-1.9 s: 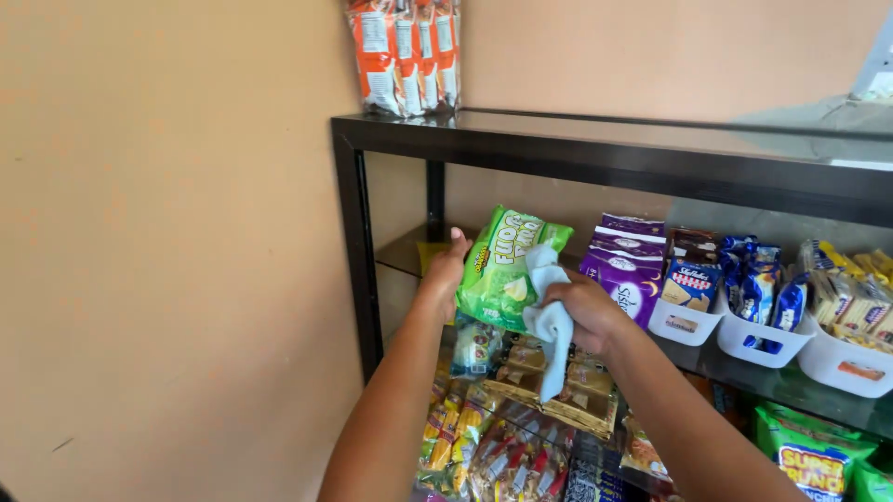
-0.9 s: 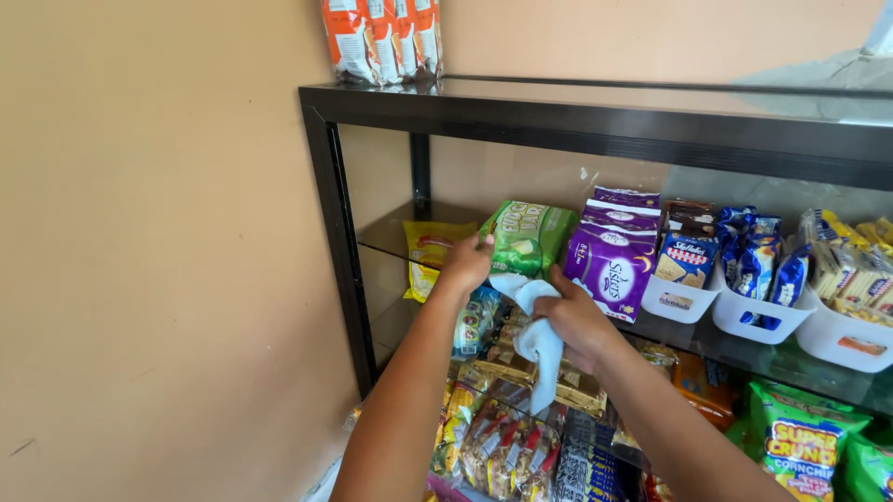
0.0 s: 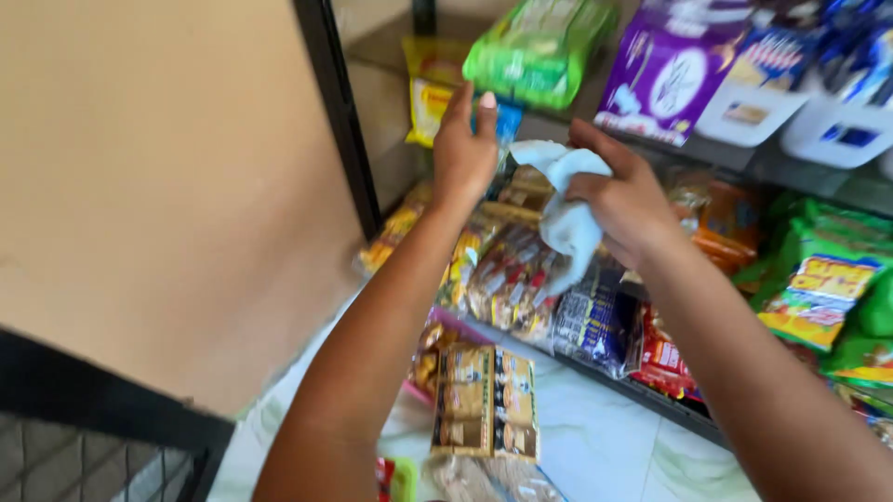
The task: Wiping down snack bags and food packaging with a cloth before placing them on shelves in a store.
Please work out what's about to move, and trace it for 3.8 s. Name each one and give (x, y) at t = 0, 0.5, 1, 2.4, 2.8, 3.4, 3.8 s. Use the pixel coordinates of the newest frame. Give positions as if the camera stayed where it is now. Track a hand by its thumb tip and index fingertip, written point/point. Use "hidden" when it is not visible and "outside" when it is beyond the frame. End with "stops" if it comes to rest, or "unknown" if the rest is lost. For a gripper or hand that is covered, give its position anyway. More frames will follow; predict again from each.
light blue cloth: (569, 212) (611, 406) (586, 501) outside outside (626, 479) (608, 483)
strip of gold coffee sachets: (486, 402) (486, 402) (538, 445) outside outside outside outside
left hand: (489, 107)/(470, 93) (517, 363)/(510, 355) (476, 450)/(429, 447) outside outside outside outside
right hand: (567, 188)/(578, 129) (594, 387)/(573, 360) (567, 458)/(553, 443) outside outside/(638, 485) (622, 501)/(624, 471) outside/(613, 468)

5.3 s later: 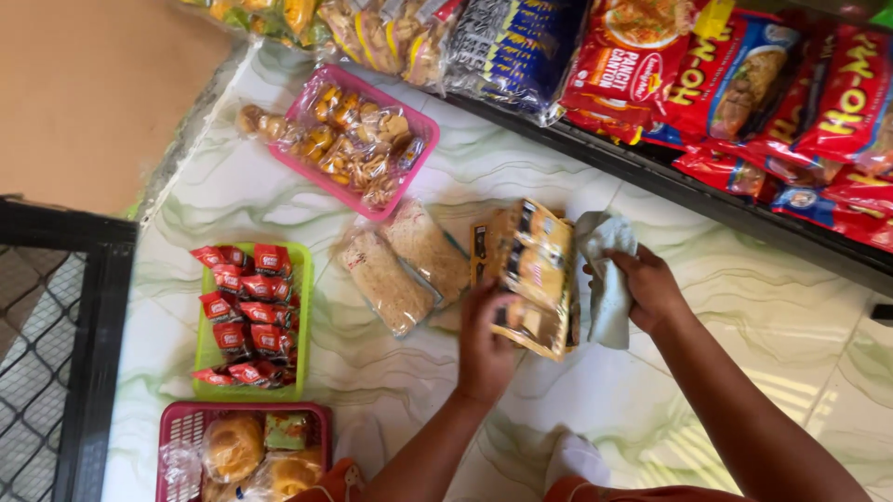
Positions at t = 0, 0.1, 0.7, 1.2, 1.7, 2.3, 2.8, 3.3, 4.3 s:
light blue cloth: (606, 279) (602, 277) (546, 280) (594, 296) (530, 276) (631, 359) (640, 322) (692, 375) (726, 383)
strip of gold coffee sachets: (530, 279) (510, 274) (455, 276) (469, 255) (474, 239) (446, 243) (446, 240) (462, 256) (580, 270)
left hand: (502, 323)/(511, 296) (456, 305)/(456, 292) (373, 304)/(361, 294) (350, 263)/(335, 256) (329, 250)/(319, 243) (257, 236)/(241, 230) (262, 225)/(240, 222) (212, 225)/(210, 223) (549, 303)/(557, 282)
right hand: (609, 251)/(601, 246) (599, 257)/(595, 239) (470, 332)/(463, 307) (577, 300)/(595, 262) (526, 320)/(518, 266) (618, 358)/(628, 338) (563, 338)/(547, 305) (678, 363)/(696, 353) (750, 360)/(772, 345)

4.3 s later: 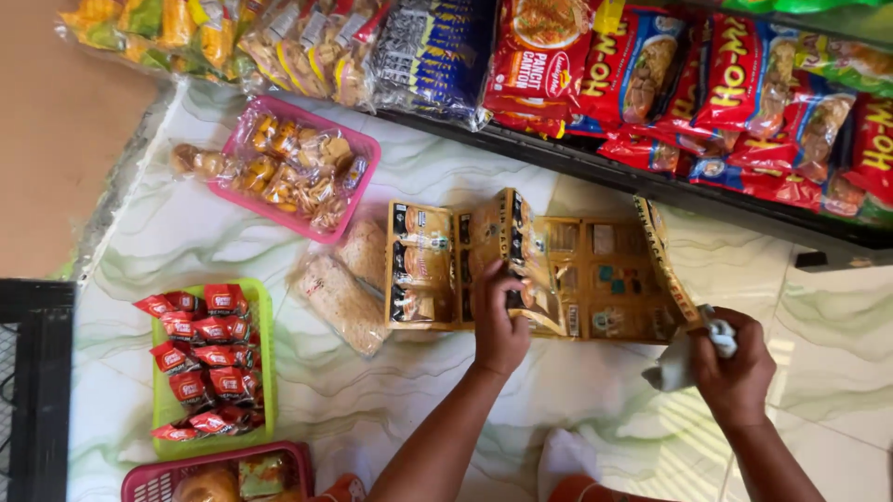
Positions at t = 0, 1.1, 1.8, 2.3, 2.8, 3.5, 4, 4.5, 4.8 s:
light blue cloth: (687, 356) (749, 393) (683, 380) (763, 393) (524, 351) (613, 343) (588, 336) (596, 335) (603, 335)
strip of gold coffee sachets: (537, 271) (538, 296) (524, 294) (529, 297) (462, 283) (460, 291) (460, 288) (462, 294) (466, 293)
left hand: (513, 307)/(516, 286) (394, 286)/(380, 279) (377, 289)/(350, 285) (373, 282)/(348, 262) (365, 288)/(334, 275) (345, 298)/(313, 292) (464, 317)/(459, 325) (375, 323)/(336, 328) (343, 301)/(315, 305)
right hand: (703, 331)/(720, 313) (708, 347)/(725, 325) (658, 329)/(690, 315) (737, 330)/(739, 301) (531, 300)/(532, 269) (528, 347)/(505, 293) (559, 332)/(588, 272) (576, 316)/(619, 265) (586, 307)/(603, 299)

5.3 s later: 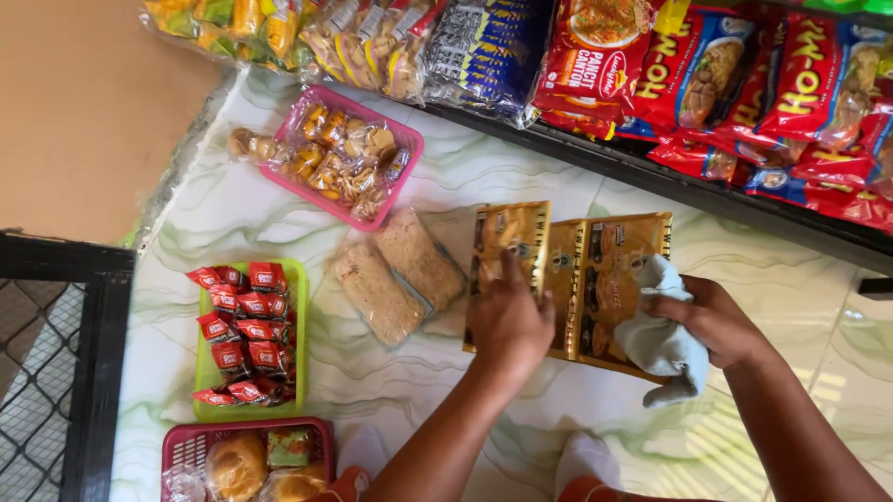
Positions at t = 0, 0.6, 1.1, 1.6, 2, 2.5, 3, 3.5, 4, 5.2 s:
light blue cloth: (664, 335) (713, 355) (686, 351) (575, 257) (546, 279) (637, 270) (591, 271) (662, 351) (579, 235) (592, 265)
strip of gold coffee sachets: (569, 287) (608, 291) (587, 299) (594, 295) (590, 295) (577, 297) (608, 270) (571, 294) (535, 306) (530, 297)
left hand: (543, 292)/(501, 249) (598, 317)/(584, 273) (561, 317)/(555, 302) (551, 318)/(541, 290) (549, 309)/(544, 291) (553, 312)/(541, 287) (505, 253)/(531, 263) (510, 286)/(511, 271) (497, 305)/(495, 284) (487, 302)/(481, 287)
right hand: (653, 308)/(648, 294) (723, 290)/(696, 314) (650, 320)/(672, 306) (552, 314)/(556, 266) (536, 336)/(528, 302) (604, 313)/(617, 280) (568, 326)/(596, 275) (644, 302)/(647, 296) (572, 271)/(597, 228) (556, 317)/(564, 274)

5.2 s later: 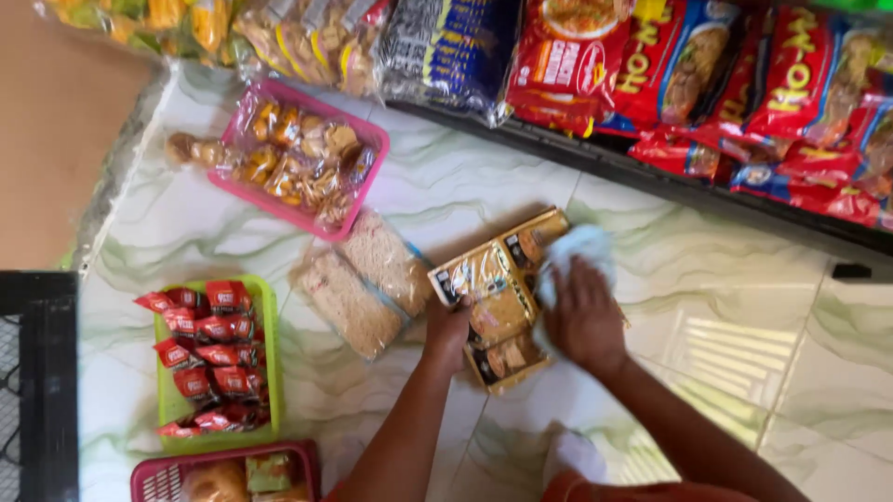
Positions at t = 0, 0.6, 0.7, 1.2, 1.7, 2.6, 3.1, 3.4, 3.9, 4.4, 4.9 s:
light blue cloth: (575, 265) (601, 320) (605, 325) (609, 353) (653, 282) outside outside outside outside outside (325, 168)
strip of gold coffee sachets: (513, 300) (530, 297) (532, 300) (515, 304) (496, 211) outside outside outside outside stops
small teal packet: hidden hidden hidden hidden outside outside outside outside outside outside (254, 171)
left hand: (470, 305)/(462, 289) (492, 343)/(486, 304) (491, 343)/(491, 309) (457, 352)/(463, 324) (338, 337)/(319, 220) outside outside outside outside (149, 103)/(127, 80) (292, 201)/(287, 168)
right hand: (541, 321)/(547, 276) (582, 304)/(614, 271) (584, 313)/(595, 288) (584, 370)/(592, 298) (607, 295)/(634, 183) outside outside outside outside outside (301, 156)/(323, 135)

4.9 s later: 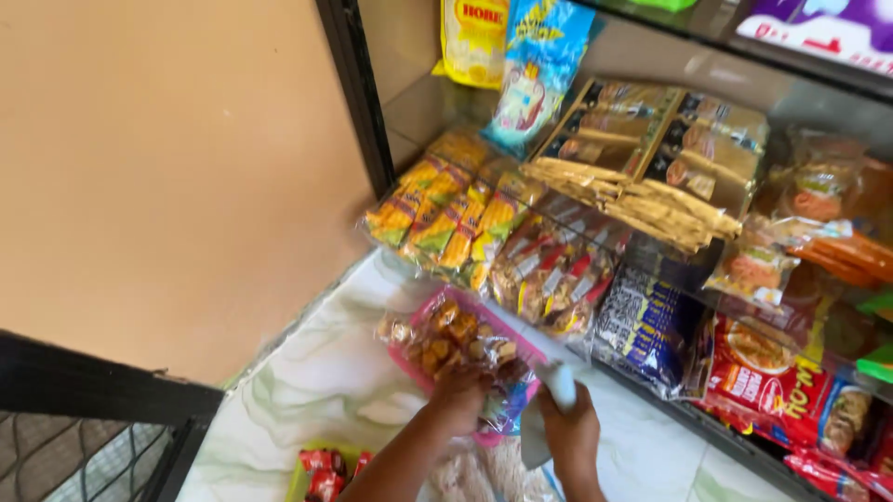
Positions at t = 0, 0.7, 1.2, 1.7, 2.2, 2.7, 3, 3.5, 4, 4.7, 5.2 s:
light blue cloth: (548, 407) (562, 113) (562, 138) (568, 156) (603, 432) outside outside outside outside outside outside
small teal packet: (505, 397) (495, 104) (507, 95) (506, 102) (500, 96) stops
clear pack of pale noodles: (460, 477) (460, 477) (460, 477) (460, 477) (460, 477) (460, 477) (460, 477) (461, 493) (594, 408) outside (643, 473)
left hand: (491, 412)/(493, 381) (486, 118)/(477, 84) (494, 108)/(485, 70) (485, 116)/(463, 82) (503, 266)/(508, 239) (519, 442)/(529, 415) outside/(489, 496) outside (677, 494)/(667, 450) outside outside
right hand: (533, 391)/(550, 378) (549, 117)/(559, 88) (571, 175)/(562, 126) (592, 190)/(583, 130) (622, 452)/(601, 414) outside outside outside/(628, 479) outside/(674, 469) outside/(827, 487) outside

